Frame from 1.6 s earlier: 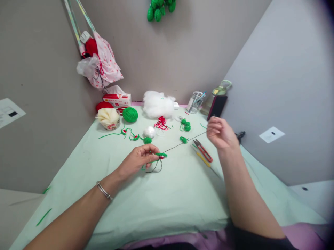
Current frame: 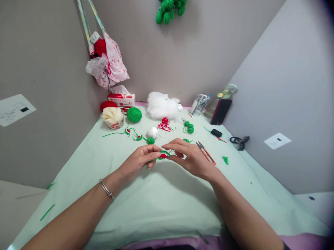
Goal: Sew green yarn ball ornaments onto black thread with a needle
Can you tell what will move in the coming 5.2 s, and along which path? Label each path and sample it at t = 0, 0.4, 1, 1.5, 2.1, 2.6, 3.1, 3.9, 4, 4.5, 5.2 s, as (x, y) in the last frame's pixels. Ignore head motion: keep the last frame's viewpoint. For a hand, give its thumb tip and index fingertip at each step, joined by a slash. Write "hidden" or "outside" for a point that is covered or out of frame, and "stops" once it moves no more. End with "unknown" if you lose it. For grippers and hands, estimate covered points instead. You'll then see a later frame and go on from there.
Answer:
crocheted watermelon slice with green yarn tail: (164, 155) (164, 150) (160, 147) (162, 150) (163, 152) (163, 150) (159, 153) (146, 135) (150, 136) (159, 146) (160, 145)
needle with black thread: (170, 152) (166, 155) (167, 155) (168, 161) (170, 162) (170, 162) (165, 166) (208, 131) (193, 143) (161, 156) (160, 158)
left hand: (163, 153)/(162, 156) (163, 152)/(162, 153) (160, 148)/(155, 152) (162, 152)/(156, 155) (162, 153)/(164, 155) (162, 151)/(162, 152) (164, 155)/(157, 156) (146, 138)/(141, 140) (150, 140)/(146, 142) (157, 147)/(153, 150) (159, 147)/(155, 149)
right hand: (170, 155)/(162, 149) (165, 151)/(166, 156) (172, 146)/(168, 151) (170, 149)/(170, 155) (166, 153)/(169, 156) (167, 150)/(171, 151) (166, 156)/(162, 158) (276, 115)/(256, 120) (236, 117)/(235, 120) (162, 160)/(165, 164) (163, 155)/(161, 159)

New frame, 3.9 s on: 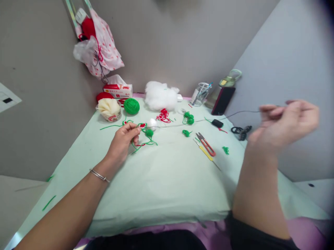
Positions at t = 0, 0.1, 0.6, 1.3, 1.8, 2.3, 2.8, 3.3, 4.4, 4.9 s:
crocheted watermelon slice with green yarn tail: (142, 126) (148, 128) (157, 137) (158, 136) (160, 136) (158, 136) (159, 140) (159, 144) (160, 144) (157, 143)
needle with black thread: (209, 120) (192, 133) (159, 147) (158, 149) (158, 150) (158, 150) (158, 152) (158, 154) (161, 153) (167, 145)
left hand: (143, 129)/(137, 131) (148, 131)/(143, 133) (155, 138)/(151, 141) (156, 138)/(153, 140) (158, 139)/(155, 138) (157, 139)/(154, 138) (158, 141)/(156, 138) (158, 143)/(158, 140) (160, 141)/(158, 142) (160, 143)/(157, 143)
right hand: (285, 98)/(262, 106) (240, 104)/(238, 107) (159, 151)/(163, 155) (161, 146)/(159, 150) (161, 146)/(159, 151) (160, 145)/(158, 150) (161, 144)/(161, 151) (164, 139)/(160, 149) (162, 140)/(162, 140) (174, 132)/(172, 133)

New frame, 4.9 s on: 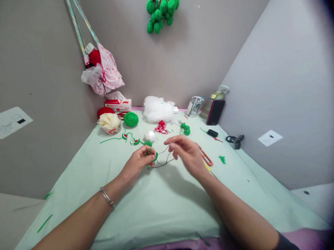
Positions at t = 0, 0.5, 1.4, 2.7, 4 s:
crocheted watermelon slice with green yarn tail: (155, 156) (142, 146) (152, 151) (157, 155) (158, 156)
needle with black thread: (164, 157) (202, 137) (164, 164) stops
left hand: (158, 155)/(155, 155) (147, 147)/(143, 146) (154, 151)/(150, 150) (157, 154)/(157, 152) (160, 156)/(158, 152)
right hand: (171, 144)/(169, 145) (267, 116)/(268, 129) (169, 146)/(166, 148) (166, 153)/(164, 158) (163, 159)/(161, 159)

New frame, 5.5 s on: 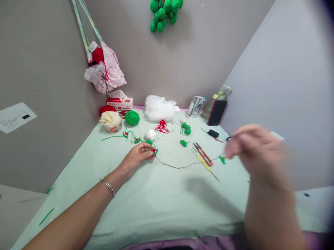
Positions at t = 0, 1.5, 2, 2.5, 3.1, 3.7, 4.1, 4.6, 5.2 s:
crocheted watermelon slice with green yarn tail: (154, 151) (153, 147) (154, 149) (156, 151) (132, 147) (126, 148) (122, 148) (117, 149) (117, 149)
crocheted watermelon slice with bunched green yarn tail: (138, 140) (138, 140) (138, 140) (138, 140) (138, 140) (136, 140) (129, 139) (149, 148) (154, 152)
needle with black thread: (189, 165) (165, 166) (165, 166) (165, 166) (165, 166) (158, 167) (156, 167) (162, 161) (161, 162)
orange-handled thread snips: (204, 154) (165, 149) (162, 151) (163, 153) (190, 138) (198, 147) stops
left hand: (155, 152)/(152, 149) (154, 149)/(152, 146) (157, 151)/(154, 148) (157, 154)/(155, 150) (132, 146)/(134, 145) (139, 143)/(140, 138) (136, 139)/(136, 136) (151, 150)/(150, 149) (158, 152)/(155, 150)
right hand: (239, 135)/(224, 140) (166, 152)/(164, 148) (162, 155)/(160, 152) (162, 155)/(160, 154) (190, 139)/(188, 136) (159, 172)/(161, 175) (160, 174)/(161, 178) (164, 158)/(163, 156) (163, 157)/(162, 159)

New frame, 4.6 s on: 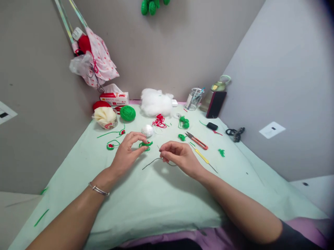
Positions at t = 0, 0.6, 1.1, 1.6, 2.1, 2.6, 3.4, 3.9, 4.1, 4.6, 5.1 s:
crocheted watermelon slice with bunched green yarn tail: (145, 144) (150, 148) (149, 149) (153, 151) (153, 152) (153, 151) (155, 153) (158, 156) stops
needle with black thread: (158, 158) (157, 158) (158, 158) (158, 157) (159, 160) (160, 160) (160, 162) (164, 161) (171, 158) (185, 139) (178, 148)
left hand: (148, 146)/(147, 145) (155, 148)/(151, 146) (154, 149)/(151, 148) (155, 152)/(153, 149) (154, 150)/(156, 152) (154, 148)/(156, 150) (157, 150)/(154, 151) (160, 160)/(157, 158) (160, 158)/(155, 157) (157, 155)/(152, 155) (157, 155)/(152, 155)
right hand: (161, 154)/(160, 152) (160, 153)/(159, 155) (160, 156)/(160, 158) (160, 154)/(158, 156) (160, 155)/(158, 156) (162, 153)/(157, 152) (158, 152)/(158, 150) (162, 147)/(163, 151) (184, 126)/(185, 130) (233, 114)/(235, 119) (191, 128)/(187, 127)

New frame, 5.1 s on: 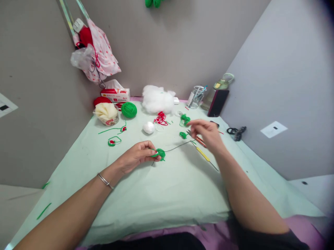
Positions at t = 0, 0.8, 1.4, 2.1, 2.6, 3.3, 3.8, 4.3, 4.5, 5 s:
crocheted watermelon slice with bunched green yarn tail: (160, 153) (160, 154) (160, 153) (159, 151) (159, 151) (156, 146) (160, 149) stops
needle with black thread: (180, 145) (167, 145) (168, 142) (160, 146) (160, 147) (161, 148) (163, 147) (164, 150) (167, 154) (172, 144)
right hand: (193, 126)/(189, 124) (167, 144)/(167, 146) (170, 140)/(168, 142) (165, 154)/(156, 142) (166, 155)/(156, 143) (164, 152)/(157, 137) (164, 151)/(158, 136) (165, 144)/(160, 139) (165, 144)/(164, 148) (187, 122)/(188, 125)

